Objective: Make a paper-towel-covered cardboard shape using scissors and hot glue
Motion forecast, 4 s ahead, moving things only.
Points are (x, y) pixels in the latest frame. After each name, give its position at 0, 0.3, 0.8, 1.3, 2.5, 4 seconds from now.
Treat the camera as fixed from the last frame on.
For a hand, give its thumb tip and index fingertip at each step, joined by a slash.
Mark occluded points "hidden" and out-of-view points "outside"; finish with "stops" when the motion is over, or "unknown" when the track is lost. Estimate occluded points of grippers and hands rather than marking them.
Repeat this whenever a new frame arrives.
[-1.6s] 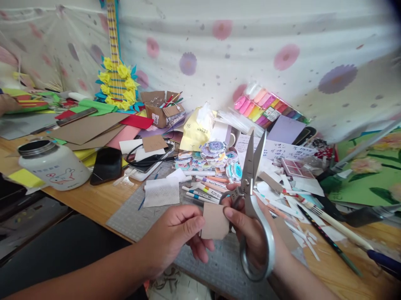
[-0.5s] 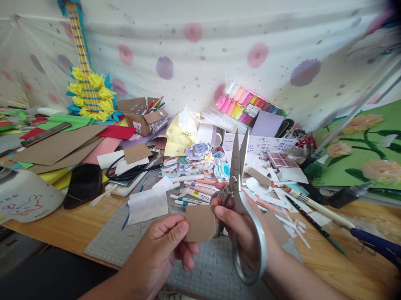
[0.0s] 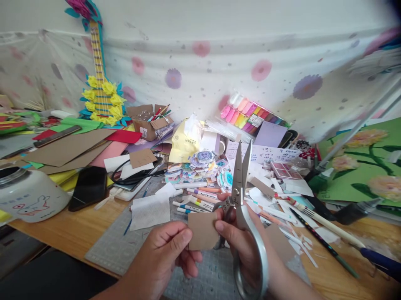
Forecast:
large silver scissors: (240, 206) (239, 208) (242, 206) (242, 205) (237, 211) (235, 216)
small brown cardboard cutout: (203, 231) (204, 229) (205, 229) (204, 231) (197, 228) (193, 230)
left hand: (197, 229)/(201, 242) (197, 226)/(199, 242) (197, 228)/(197, 241) (198, 230)/(199, 243) (204, 237)/(196, 249) (203, 236)/(201, 240)
right hand: (217, 223)/(221, 201) (217, 220)/(221, 201) (218, 219)/(223, 200) (217, 222)/(222, 201) (212, 231)/(219, 206) (207, 233)/(214, 208)

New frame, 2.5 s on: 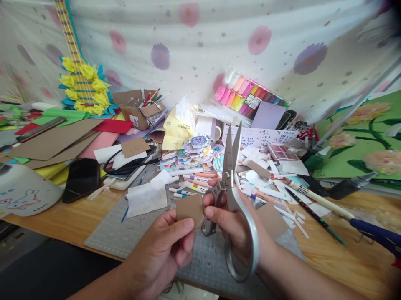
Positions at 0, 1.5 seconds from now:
left hand: (197, 219)/(189, 230) (195, 218)/(194, 221)

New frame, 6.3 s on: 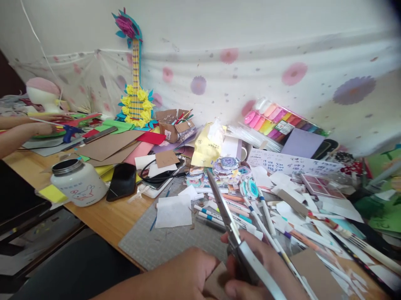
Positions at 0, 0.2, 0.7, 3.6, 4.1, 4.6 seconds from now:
large silver scissors: (237, 242) (244, 236) (263, 223) hidden hidden (245, 235)
small brown cardboard cutout: (217, 282) (224, 271) (230, 254) (188, 219) (186, 218) (200, 235)
right hand: (227, 291)/(220, 244) (231, 269)/(226, 235) (239, 242)/(241, 220) unknown

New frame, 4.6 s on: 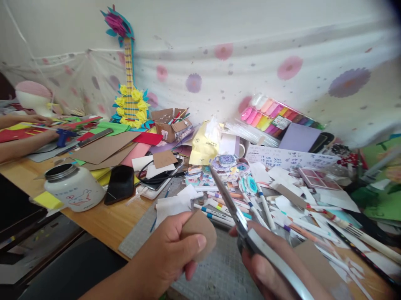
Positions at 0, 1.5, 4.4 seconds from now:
small brown cardboard cutout: (199, 234) (205, 248) (177, 239)
left hand: (209, 237)/(208, 246) (211, 252)/(208, 258) (176, 249)/(172, 250)

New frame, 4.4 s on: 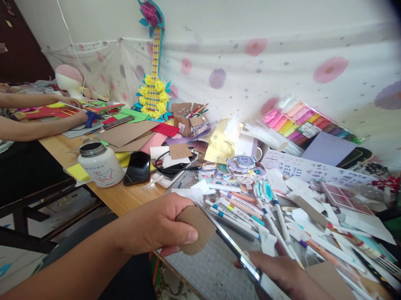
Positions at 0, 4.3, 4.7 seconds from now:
left hand: (196, 239)/(191, 238) (206, 225)/(201, 234) (202, 227)/(198, 238)

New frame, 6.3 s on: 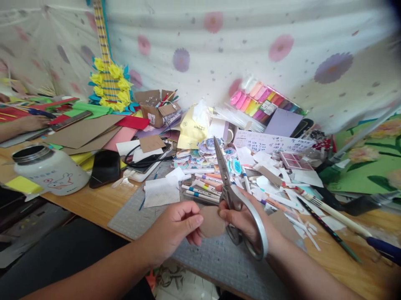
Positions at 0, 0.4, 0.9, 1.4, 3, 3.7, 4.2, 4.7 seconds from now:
large silver scissors: (231, 195) (233, 189) (227, 199) (276, 161) (286, 179) stops
small brown cardboard cutout: (211, 221) (206, 220) (212, 227) (189, 197) hidden hidden (201, 206) (209, 211)
white paper towel piece: hidden hidden hidden hidden hidden hidden (230, 188) (213, 202)
left hand: (207, 216)/(200, 227) (202, 215)/(197, 227) (209, 221)/(202, 232) (186, 199)/(184, 204) unknown
right hand: (219, 213)/(217, 193) (220, 199)/(222, 190) (214, 217)/(213, 197) (266, 171)/(268, 157) (260, 156)/(259, 154) (262, 148)/(261, 144) (236, 174)/(239, 176) (213, 207)/(212, 189)

